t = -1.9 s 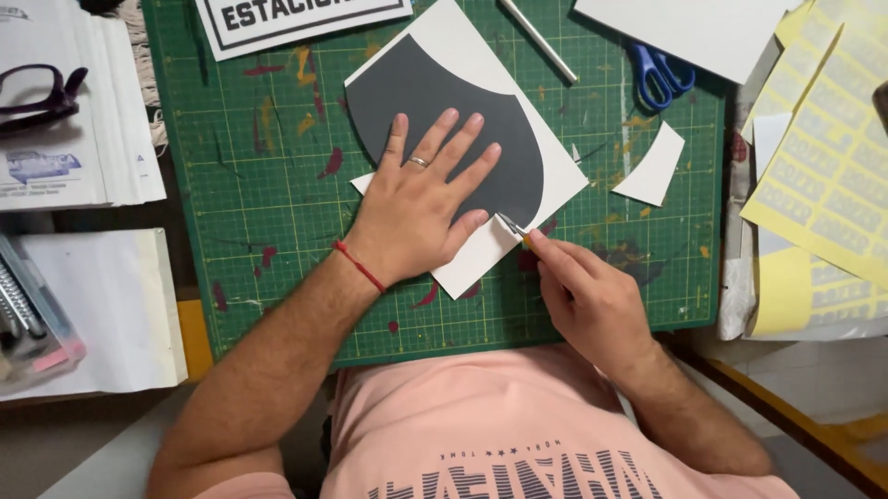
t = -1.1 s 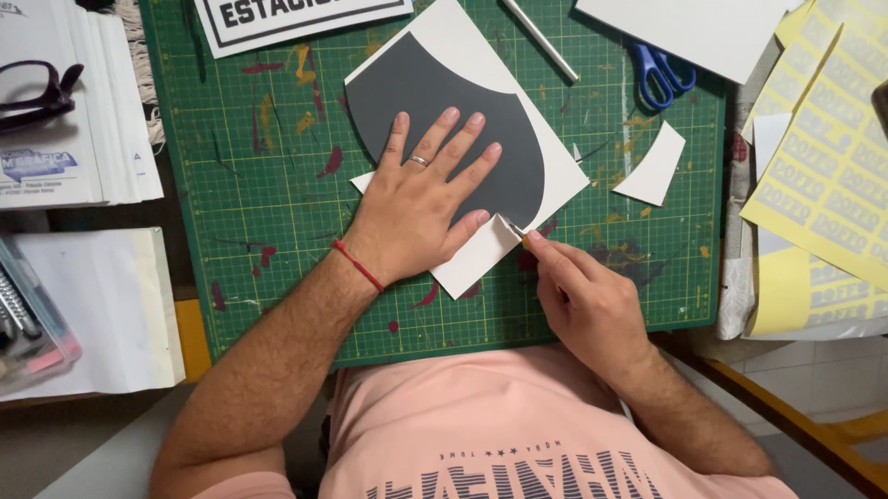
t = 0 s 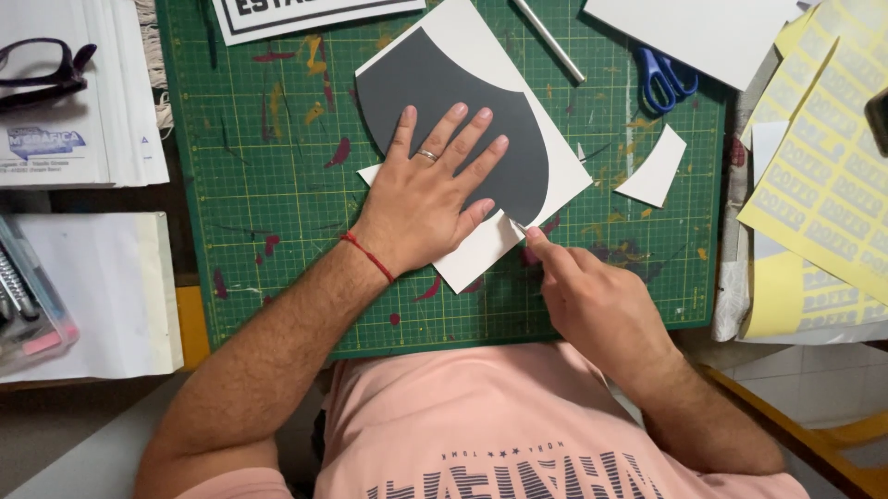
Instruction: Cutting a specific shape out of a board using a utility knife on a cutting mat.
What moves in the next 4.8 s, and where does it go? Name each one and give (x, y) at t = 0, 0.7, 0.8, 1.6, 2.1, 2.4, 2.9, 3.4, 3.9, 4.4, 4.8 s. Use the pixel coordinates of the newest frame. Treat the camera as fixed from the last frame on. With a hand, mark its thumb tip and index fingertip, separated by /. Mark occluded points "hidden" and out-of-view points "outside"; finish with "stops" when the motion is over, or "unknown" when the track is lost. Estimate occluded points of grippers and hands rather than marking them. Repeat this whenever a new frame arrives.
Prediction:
yellow utility knife: (530, 234) (531, 240) (531, 240) (545, 257) (561, 255) (529, 239) (532, 240) (531, 240) (528, 233) (529, 234) (541, 247)
right hand: (549, 273)/(532, 245) (560, 282)/(537, 243) (560, 284)/(538, 248) (574, 302)/(557, 275) (587, 304)/(569, 259) (550, 272)/(534, 236) (554, 268)/(537, 233) (556, 266)/(536, 233) (549, 266)/(531, 227) (570, 280)/(536, 233) (578, 293)/(548, 249)

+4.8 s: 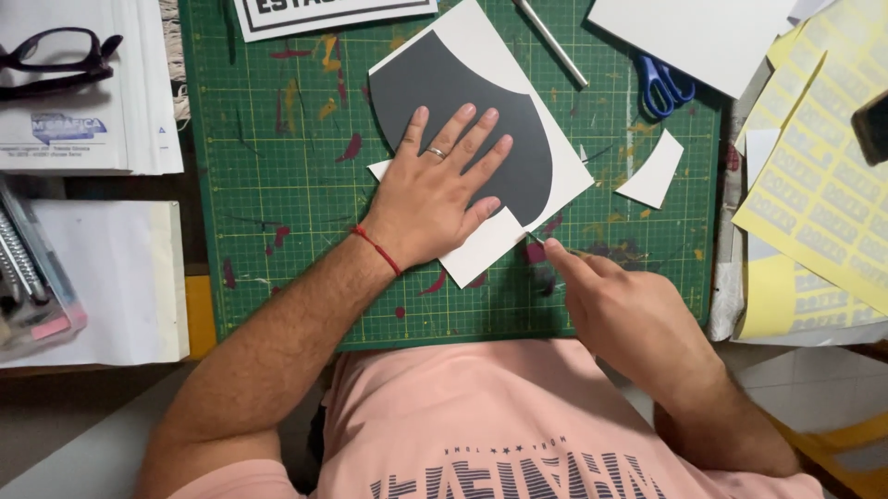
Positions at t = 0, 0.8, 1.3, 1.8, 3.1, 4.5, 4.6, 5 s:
white board with dark gray shape: (476, 134) (472, 137) (481, 157) (482, 133) (470, 232) (510, 263) (510, 269) (503, 277)
yellow utility knife: (542, 243) (621, 180) (641, 145) (669, 140) (631, 209) (599, 242) (599, 246) (597, 251)
white offcut with semicircular notch: hidden hidden (422, 242) (284, 176) (300, 162) stops
left hand: (500, 203)/(510, 139) (481, 266)/(401, 147) (450, 238)/(381, 143) (259, 128)/(166, 64) (458, 216)/(438, 170) (505, 225)/(497, 202) (509, 231)/(498, 209) (504, 237)/(485, 233)
right hand: (579, 288)/(549, 245) (602, 196)/(625, 215) (573, 171)/(612, 169) (584, 157)/(625, 159) (557, 226)/(564, 200) (641, 339)/(523, 240) (630, 339)/(525, 249) (640, 342)/(528, 259)

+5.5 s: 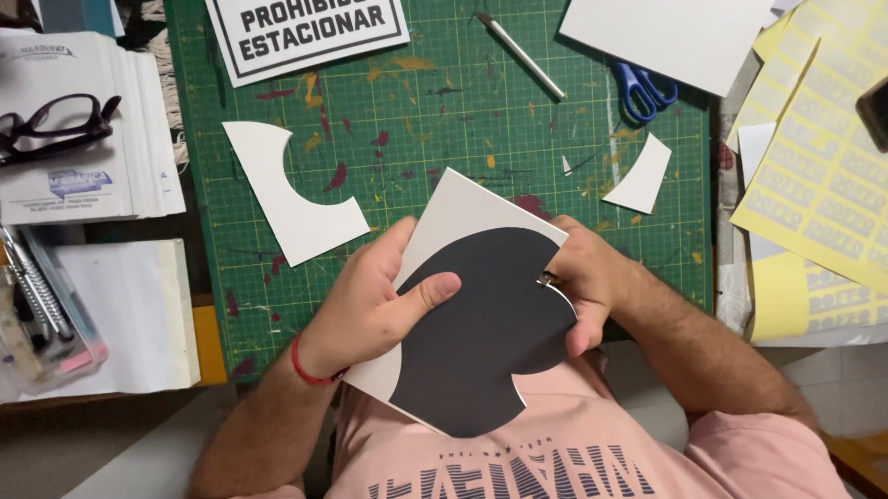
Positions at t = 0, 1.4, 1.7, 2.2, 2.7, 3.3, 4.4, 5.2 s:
white board with dark gray shape: (463, 306) (462, 307) (462, 309) (460, 309) (459, 310) (453, 304) (461, 230) (418, 205)
yellow utility knife: (548, 280) (543, 280) (546, 285) (548, 287) (550, 290) (585, 264) (594, 213) (582, 224)
left hand: (460, 267)/(442, 265) (457, 268)/(446, 262) (455, 268)/(444, 263) (455, 270)/(444, 265) (449, 273)/(441, 265) (441, 266)/(436, 254) (435, 221)/(413, 190) (368, 196)/(337, 158)
right hand: (581, 351)/(528, 295) (578, 350)/(525, 289) (577, 349)/(525, 294) (573, 348)/(538, 300) (572, 347)/(543, 298) (554, 315)/(532, 263) (513, 245)/(549, 152) (536, 220)/(523, 205)

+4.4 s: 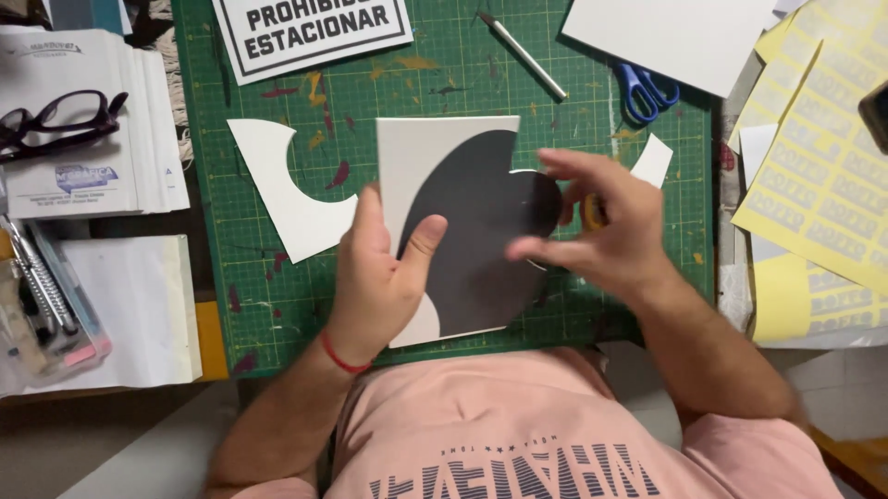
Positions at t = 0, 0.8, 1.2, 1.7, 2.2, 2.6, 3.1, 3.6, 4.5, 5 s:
white board with dark gray shape: (461, 229) (419, 204) (467, 210) (461, 205) (438, 205) (438, 207) (437, 206) (456, 211) (496, 279) (476, 222)
yellow utility knife: (594, 212) (582, 223) (598, 240) (561, 251) (624, 271) (598, 271) (539, 271) (532, 288) (664, 259) (692, 275)
white offcut with semicircular notch: (284, 195) (284, 195) (272, 180) (237, 205) stops
left hand: (435, 220)/(413, 189) (369, 195)/(338, 157) (399, 215)/(353, 162) (481, 267)/(439, 191) (488, 308)/(507, 262) (492, 304)/(439, 207) (452, 308)/(428, 218) (455, 293)/(442, 221) (435, 321)/(434, 297) (404, 272)/(421, 283)
right hand: (513, 244)/(548, 151) (536, 219)/(523, 204) (559, 216)/(549, 201) (525, 252)/(513, 227) (594, 245)/(604, 276) (580, 281)/(603, 257) (532, 277)/(542, 266) (529, 287)/(536, 279) (586, 245)/(639, 255) (609, 272)/(650, 270)

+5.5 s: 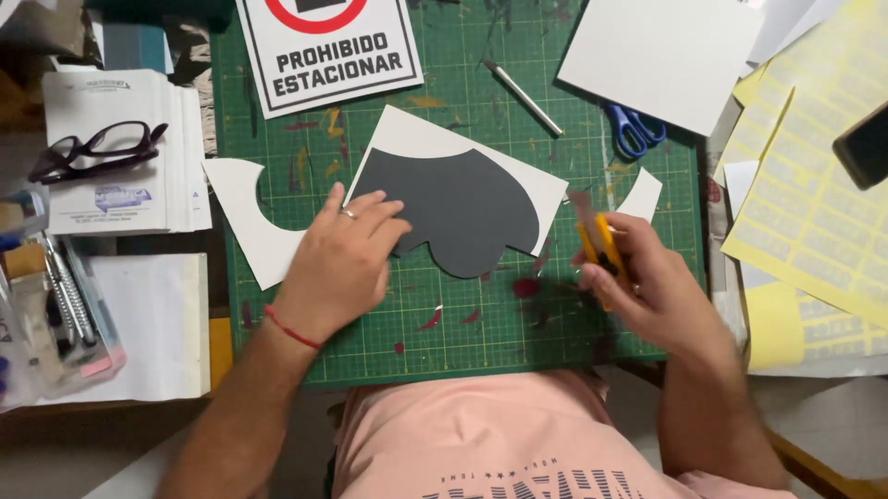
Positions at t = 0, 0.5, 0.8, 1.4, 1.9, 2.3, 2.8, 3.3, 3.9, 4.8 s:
white board with dark gray shape: (455, 194) (443, 202) (435, 206) (431, 204) (429, 204) (428, 204) (428, 204) (428, 205) (436, 205) (437, 204)
yellow utility knife: (599, 241) (549, 205) (509, 194) (498, 187) (496, 186) (496, 186) (496, 186) (495, 185) (495, 176) (492, 176)
left hand: (377, 253)/(406, 230) (483, 266)/(460, 168) (473, 278)/(457, 177) (473, 274)/(457, 177) (474, 274)/(458, 179) (474, 273)/(457, 178) (471, 273)/(460, 174) (471, 273)/(460, 175) (489, 272)/(458, 168) (491, 273)/(459, 168)
right hand: (592, 274)/(594, 223) (548, 227)/(537, 171) (522, 224)/(508, 176) (520, 225)/(502, 174) (517, 224)/(501, 176) (518, 222)/(500, 175) (521, 219)/(500, 177) stops

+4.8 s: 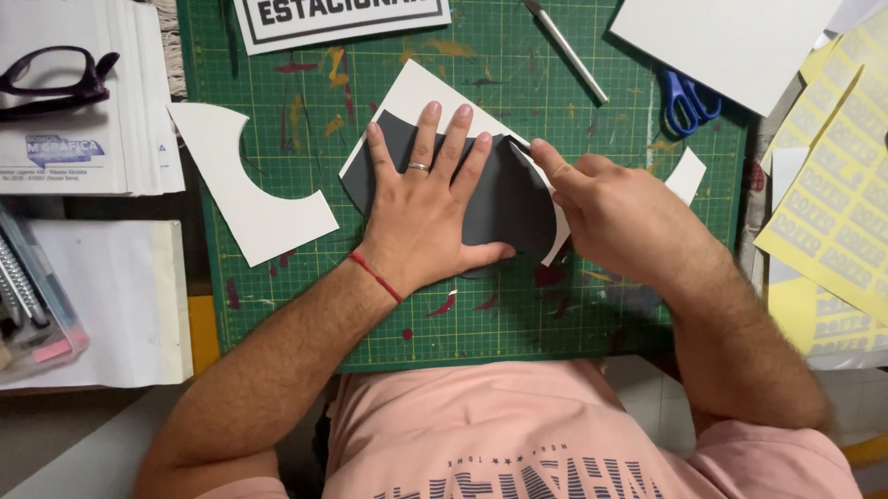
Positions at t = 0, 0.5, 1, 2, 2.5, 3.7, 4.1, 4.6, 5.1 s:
yellow utility knife: (526, 147) (529, 151) (531, 155) (538, 163) (541, 166) (545, 175) (547, 177) (550, 181) (552, 185)
right hand: (560, 198)/(537, 144) (563, 201)/(540, 146) (566, 205)/(545, 150) (575, 212)/(551, 157) (574, 215)/(552, 159) (582, 224)/(559, 172) (583, 230)/(561, 175) (585, 234)/(566, 179) (588, 241)/(564, 184)

